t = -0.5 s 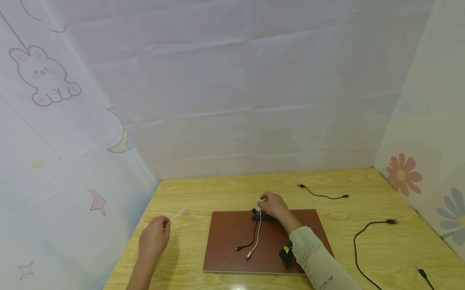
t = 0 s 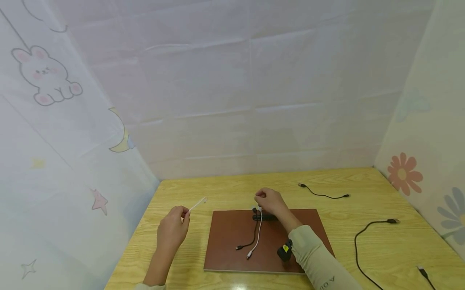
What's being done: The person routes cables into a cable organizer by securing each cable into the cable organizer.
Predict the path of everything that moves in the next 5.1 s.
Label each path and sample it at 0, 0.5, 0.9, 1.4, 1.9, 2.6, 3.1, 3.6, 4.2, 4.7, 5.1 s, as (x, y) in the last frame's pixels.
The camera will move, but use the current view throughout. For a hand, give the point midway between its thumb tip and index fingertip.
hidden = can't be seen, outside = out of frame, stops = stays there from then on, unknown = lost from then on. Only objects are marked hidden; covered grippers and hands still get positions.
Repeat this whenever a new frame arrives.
long white USB cable: (189, 212) (206, 208) (216, 208) (230, 208) (238, 213) (249, 228) (258, 231) (263, 235) (267, 242) stops
left hand: (193, 216) (210, 212) (221, 211) (233, 211) (243, 216) (251, 233) (259, 244) (262, 255) (269, 270) (272, 275) (269, 274)
right hand: (260, 198) (258, 198) (257, 199) (257, 203) (257, 201) (262, 200) (263, 200) (265, 202) (268, 206) stops

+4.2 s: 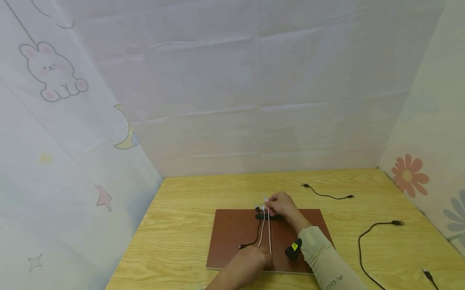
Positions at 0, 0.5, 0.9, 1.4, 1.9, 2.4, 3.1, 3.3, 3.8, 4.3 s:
left hand: (273, 269) (275, 274) (272, 273) (275, 279) (273, 279) (276, 285) (274, 281) (275, 282) (277, 285) (277, 285)

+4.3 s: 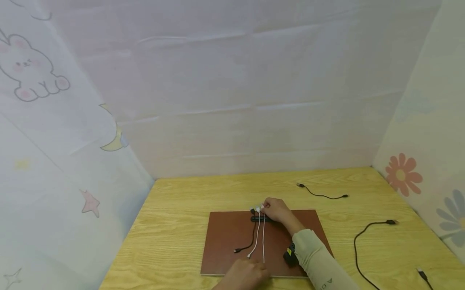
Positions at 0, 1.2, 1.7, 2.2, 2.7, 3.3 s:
left hand: outside (270, 289) (268, 285) (266, 284) stops
right hand: (268, 211) (268, 211) (268, 210) (269, 210) (271, 207) (286, 199)

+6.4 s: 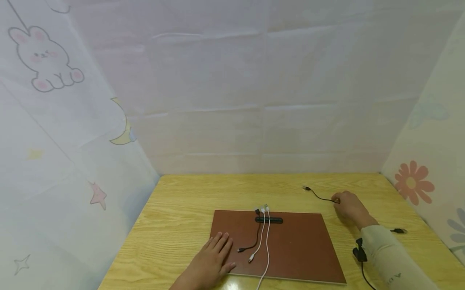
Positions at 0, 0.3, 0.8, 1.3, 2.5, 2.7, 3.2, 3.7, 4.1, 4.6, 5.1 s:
short black USB cable: (329, 200) (329, 202) (330, 203) (330, 205) (331, 197) (330, 196) (326, 195) (324, 196) (321, 198) (317, 202) (314, 204)
right hand: (340, 203) (341, 204) (343, 207) (342, 211) (341, 201) (341, 199) (336, 198) (333, 200) (330, 202) (326, 208) (324, 210)

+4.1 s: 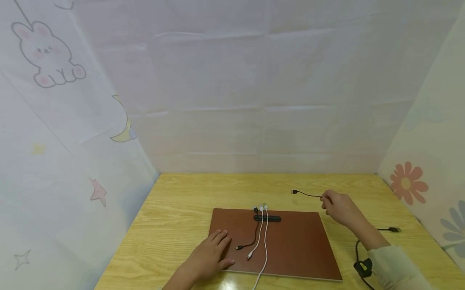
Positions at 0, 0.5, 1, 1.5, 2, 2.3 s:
short black USB cable: (318, 197) (315, 201) (312, 203) (308, 206) (298, 212) (294, 213)
left hand: (238, 251) (238, 251) (237, 250) (248, 229) (267, 214) (274, 214)
right hand: (327, 201) (324, 206) (321, 209) (318, 212) (307, 217) (303, 219)

